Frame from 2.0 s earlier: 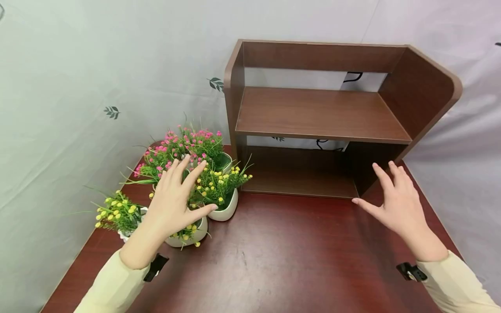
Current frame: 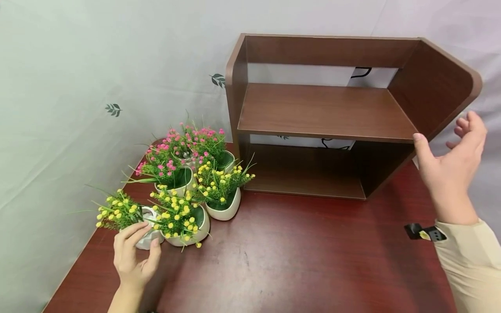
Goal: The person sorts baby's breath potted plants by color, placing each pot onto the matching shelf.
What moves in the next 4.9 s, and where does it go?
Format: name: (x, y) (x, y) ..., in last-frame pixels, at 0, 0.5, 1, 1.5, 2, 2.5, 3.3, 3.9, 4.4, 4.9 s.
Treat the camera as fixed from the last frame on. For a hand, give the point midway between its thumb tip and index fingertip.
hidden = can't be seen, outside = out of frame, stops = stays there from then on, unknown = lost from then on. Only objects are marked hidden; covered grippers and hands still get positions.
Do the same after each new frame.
yellow flowers in cream oval pot: (184, 221) (184, 221) (184, 220) (184, 220) (185, 221) (188, 224) (191, 234) (200, 240) (211, 242) (229, 232)
left hand: (144, 236) (151, 227) (163, 229) (167, 231) (168, 231) (171, 229) (175, 242) (184, 248) (195, 247) (210, 236)
right hand: (445, 122) (444, 116) (433, 117) (432, 119) (430, 120) stops

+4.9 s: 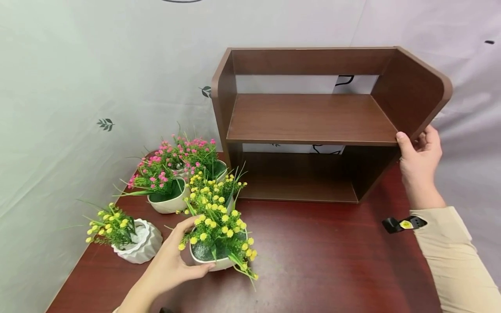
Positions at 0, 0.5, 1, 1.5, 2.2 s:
yellow flowers in cream oval pot: (218, 238) (230, 220) (240, 191) (258, 159) (276, 115)
left hand: (202, 244) (214, 227) (222, 200) (241, 165) (257, 118)

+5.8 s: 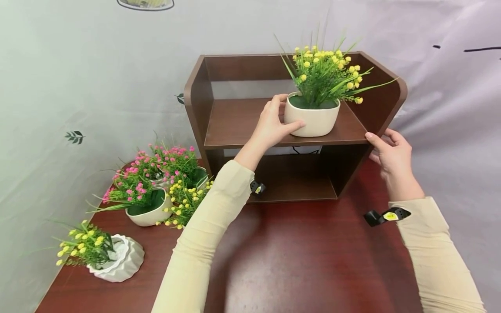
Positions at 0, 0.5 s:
right hand: (373, 130) (357, 131)

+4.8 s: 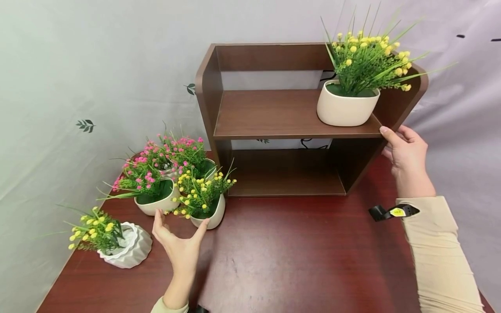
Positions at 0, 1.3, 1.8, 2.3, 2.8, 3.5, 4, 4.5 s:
yellow flowers in cream oval pot: (204, 198) (201, 197) (202, 197) (206, 206) (211, 214) (223, 219) (232, 216) (239, 193)
left hand: (177, 216) (195, 214) (194, 213) (196, 219) (198, 228) (210, 233) (216, 227) (217, 213)

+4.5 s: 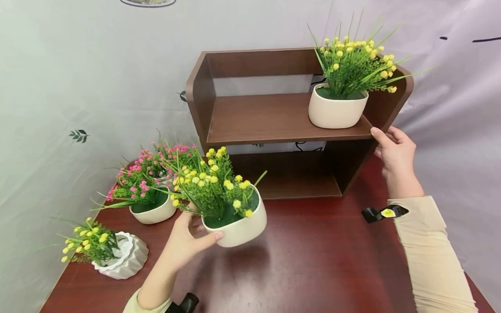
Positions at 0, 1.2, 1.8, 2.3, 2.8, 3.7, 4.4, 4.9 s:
yellow flowers in cream oval pot: (227, 199) (246, 129) (259, 104) (270, 97) (276, 94) (287, 88) stops
left hand: (211, 218) (231, 149) (242, 119) (253, 109) (257, 102) (268, 102) (260, 109) (241, 143)

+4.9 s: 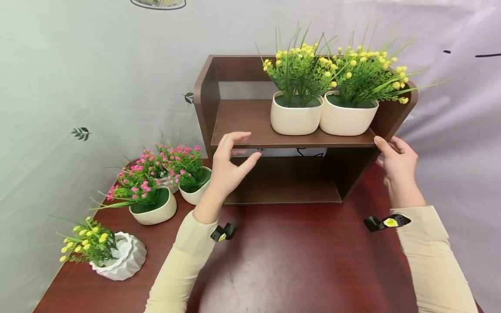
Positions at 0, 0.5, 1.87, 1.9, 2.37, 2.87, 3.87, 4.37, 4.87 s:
yellow flowers in white ribbed round pot: (106, 250) (106, 250) (106, 250) (106, 250) (106, 250) (106, 250) (106, 249) (110, 250) (120, 253)
left hand: (251, 144) (239, 181) (168, 247) (165, 248) (128, 275) (88, 275) (93, 262) (103, 259) (113, 266)

